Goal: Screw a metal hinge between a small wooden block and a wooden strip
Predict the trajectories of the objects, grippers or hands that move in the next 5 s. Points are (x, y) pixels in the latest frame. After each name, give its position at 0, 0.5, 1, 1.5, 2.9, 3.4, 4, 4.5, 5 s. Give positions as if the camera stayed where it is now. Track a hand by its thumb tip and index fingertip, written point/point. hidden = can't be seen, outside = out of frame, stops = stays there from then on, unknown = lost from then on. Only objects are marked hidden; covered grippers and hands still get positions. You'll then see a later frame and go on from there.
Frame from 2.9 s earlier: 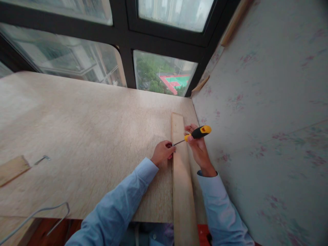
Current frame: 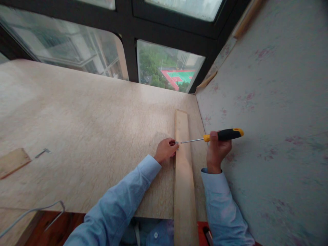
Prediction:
yellow and black screwdriver: (214, 137) (198, 144) (197, 143) (194, 146) (192, 150) (192, 150) (193, 148) (194, 145) (194, 144)
small wooden block: (13, 163) (13, 163) (13, 163) (13, 163) (9, 165) (1, 168) (103, 146) (161, 143) (166, 141)
left hand: (178, 145)/(177, 145) (177, 143)/(178, 146) (174, 145)/(175, 145) (175, 149)/(173, 144) (1, 179)/outside (2, 174)/outside (100, 152)/(96, 148) (167, 151)/(155, 140) (169, 141)/(164, 140)
right hand: (212, 132)/(214, 135) (192, 141)/(198, 144) (192, 142)/(197, 141) (193, 149)/(197, 144) (189, 155)/(194, 152) (189, 155)/(194, 154) (191, 153)/(196, 148) (194, 151)/(196, 146) (194, 152)/(196, 146)

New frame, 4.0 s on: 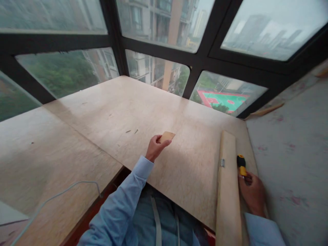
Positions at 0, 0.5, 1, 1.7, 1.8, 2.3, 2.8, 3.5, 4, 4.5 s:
yellow and black screwdriver: (242, 169) (244, 167) (244, 166) (246, 157) stops
small wooden block: (167, 138) (208, 153) (213, 153) (212, 153) (211, 152) (210, 152) (210, 152) (214, 156) stops
left hand: (170, 140)/(163, 138) (216, 161)/(203, 148) (219, 153)/(213, 151) (213, 151)/(209, 149) (212, 151)/(209, 148) (210, 151)/(207, 147) (211, 153)/(207, 148) (216, 155)/(215, 152) (217, 155)/(218, 156) (222, 157)/(218, 154)
right hand: (239, 174)/(243, 172) (242, 174)/(245, 170) (242, 174)/(245, 170) (222, 164)/(222, 154) (219, 166)/(218, 156) (218, 170)/(217, 159) (220, 165)/(218, 156) (223, 165)/(222, 154) stops

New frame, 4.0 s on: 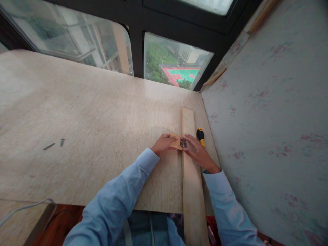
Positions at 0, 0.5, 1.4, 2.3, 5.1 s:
small metal screw: (62, 142) (62, 142) (62, 142) hidden (169, 136)
right hand: (184, 148)/(183, 137) (184, 148)/(183, 138) (185, 148)/(182, 139) (185, 148)/(184, 138) (167, 137)/(166, 137)

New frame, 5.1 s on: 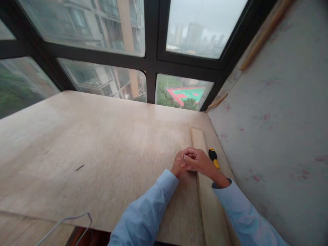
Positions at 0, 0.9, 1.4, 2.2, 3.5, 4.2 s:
yellow and black screwdriver: (215, 161) (215, 161) (215, 161) (215, 161) (215, 161) (223, 156)
small metal screw: (184, 156) (203, 155) (198, 157) (197, 158) stops
right hand: (183, 158)/(182, 158) (205, 155)/(201, 154) (201, 157)/(198, 150) (199, 159)/(195, 155) (219, 154)/(220, 153) (226, 156)/(221, 152)

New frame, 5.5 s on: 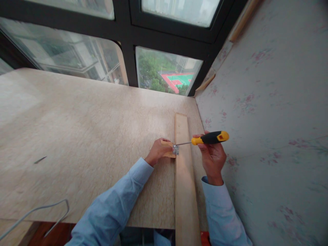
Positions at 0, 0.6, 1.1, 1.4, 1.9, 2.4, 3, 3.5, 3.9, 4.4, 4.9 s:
yellow and black screwdriver: (203, 140) (200, 138) (186, 133) (192, 130) (194, 131) (193, 129) (194, 129) (195, 131) (199, 133) (204, 134) (205, 135)
right hand: (199, 144)/(203, 135) (197, 143)/(202, 133) (190, 138)/(188, 130) (192, 136)/(192, 128) (191, 138)/(194, 127) (187, 133)/(190, 122) (185, 133)/(195, 124) (190, 133)/(195, 120) (194, 134)/(198, 116) (192, 135)/(198, 113) (190, 135)/(199, 113)

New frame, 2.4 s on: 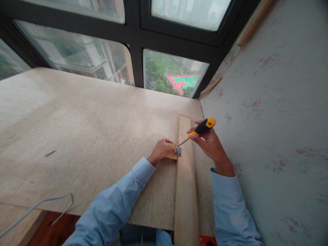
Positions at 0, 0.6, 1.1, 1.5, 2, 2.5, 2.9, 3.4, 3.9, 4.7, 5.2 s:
right hand: (190, 135)/(194, 124) (188, 136)/(199, 126) (193, 135)/(199, 123) (197, 137)/(202, 119) (195, 138)/(203, 116) (194, 137)/(203, 116) (194, 139)/(202, 117) (195, 140)/(202, 118) (195, 141)/(204, 116) (191, 140)/(199, 121) (188, 142)/(195, 123)

